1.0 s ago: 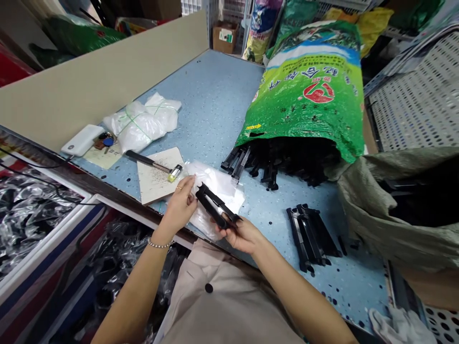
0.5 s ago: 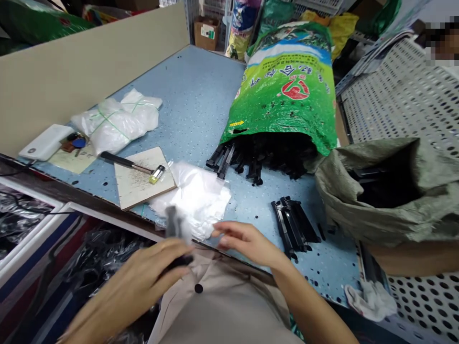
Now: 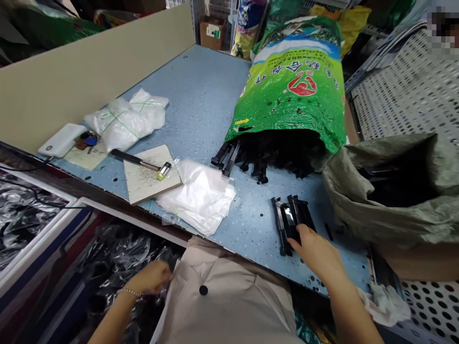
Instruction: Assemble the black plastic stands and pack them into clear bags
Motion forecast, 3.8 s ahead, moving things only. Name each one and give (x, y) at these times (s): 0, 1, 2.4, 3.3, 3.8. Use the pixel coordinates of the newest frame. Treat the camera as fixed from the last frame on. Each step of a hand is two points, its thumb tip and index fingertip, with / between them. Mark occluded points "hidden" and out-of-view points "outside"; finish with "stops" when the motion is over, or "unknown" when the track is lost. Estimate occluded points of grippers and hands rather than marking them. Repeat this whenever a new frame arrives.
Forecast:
bunch of black plastic stands: (285, 225) (214, 179) hidden hidden hidden
bunch of black plastic stands: (304, 216) (304, 216) (299, 222) (206, 181) (213, 181)
right hand: (294, 241)/(297, 238) (214, 190)/(214, 191) (304, 235)/(303, 232) (210, 195)/(208, 193) (216, 195)/(217, 195)

